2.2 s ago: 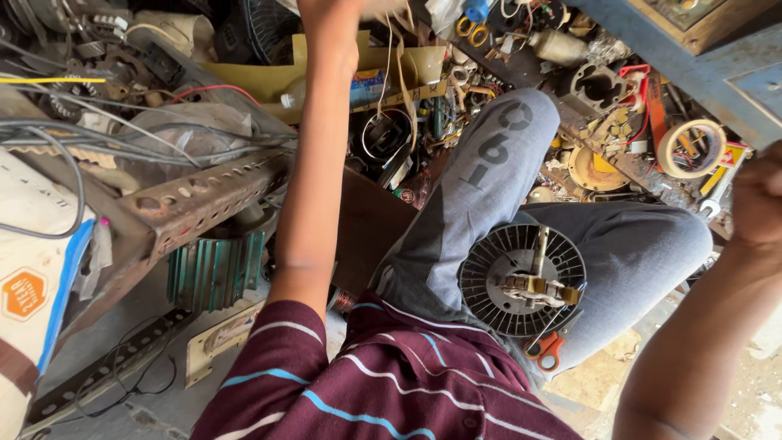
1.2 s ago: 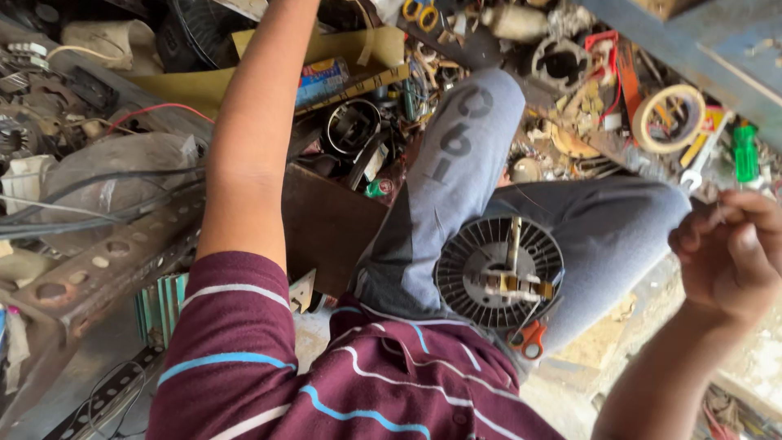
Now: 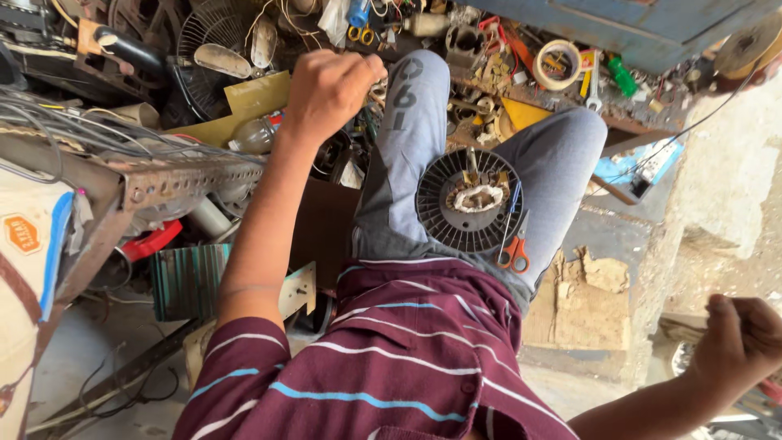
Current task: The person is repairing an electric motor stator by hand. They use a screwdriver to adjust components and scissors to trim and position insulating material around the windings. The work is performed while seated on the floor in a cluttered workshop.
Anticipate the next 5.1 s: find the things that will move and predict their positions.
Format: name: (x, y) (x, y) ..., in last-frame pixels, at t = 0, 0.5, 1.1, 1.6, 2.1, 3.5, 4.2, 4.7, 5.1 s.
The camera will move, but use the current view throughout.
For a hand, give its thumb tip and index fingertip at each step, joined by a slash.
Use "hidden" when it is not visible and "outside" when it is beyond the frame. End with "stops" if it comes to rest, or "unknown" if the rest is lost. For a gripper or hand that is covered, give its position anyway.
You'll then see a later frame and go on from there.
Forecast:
thin copper wire: (509, 196) (516, 253) hidden hidden hidden hidden (481, 250) (474, 241) (469, 244)
left hand: (384, 73)/(374, 73) (500, 261)/(503, 236) (381, 182)/(359, 182) (258, 127)/(245, 131) (268, 120)/(262, 98) (486, 292)/(497, 258) (476, 255)/(466, 258) (472, 254)/(479, 235) (471, 247)/(466, 240)
right hand: (712, 312)/(709, 315) (522, 268)/(526, 271) (651, 272)/(650, 277) (695, 305)/(686, 302) (699, 322)/(695, 318) (510, 294)/(524, 298) (491, 262)/(485, 248) (469, 250)/(470, 247) (464, 252)/(468, 250)

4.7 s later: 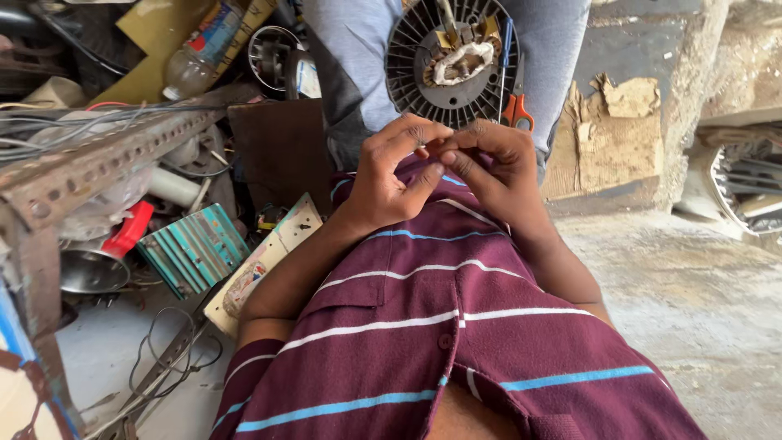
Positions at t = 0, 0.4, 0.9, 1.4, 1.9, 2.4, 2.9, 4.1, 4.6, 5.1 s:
thin copper wire: (445, 142) (442, 146) (465, 146) (477, 144) hidden hidden hidden hidden hidden hidden
thin white insulating sleeve: (420, 147) (410, 159) (423, 156) (440, 153) (455, 151) (437, 161) (422, 163) (418, 163) (429, 162) (417, 166)
left hand: (445, 159)/(446, 133) (442, 150)/(434, 144) (459, 163)/(448, 157) (453, 153)/(444, 148) (444, 153)/(440, 149) (425, 156)/(426, 152) (407, 153)/(413, 149) (394, 169)/(405, 166) (399, 159)/(407, 157) (395, 158)/(408, 157)
right hand: (444, 154)/(445, 150) (440, 157)/(445, 153) (492, 140)/(486, 145) (503, 132)/(503, 126) (483, 153)/(488, 147) (483, 159)/(477, 159) (505, 192)/(465, 131) (544, 275)/(490, 249) (476, 272)/(448, 246) (454, 236)/(450, 210)

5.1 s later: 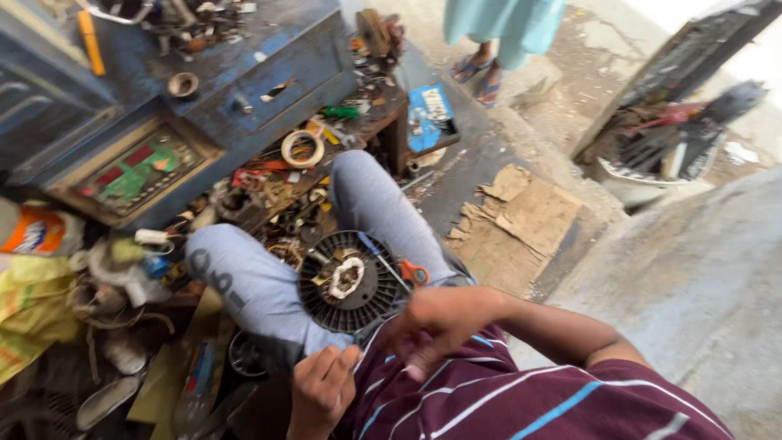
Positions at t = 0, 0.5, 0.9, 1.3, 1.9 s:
thin white insulating sleeve: (368, 346) (361, 343) (378, 343) (387, 340) hidden
left hand: (351, 354)/(356, 346) (352, 361)/(354, 353) (364, 359)/(367, 350) (376, 359)/(378, 350) (360, 361)/(367, 354)
right hand: (418, 375)/(409, 356) (424, 372)/(387, 357) (412, 373)/(386, 349) (476, 392)/(441, 379) (389, 43)/(382, 53)

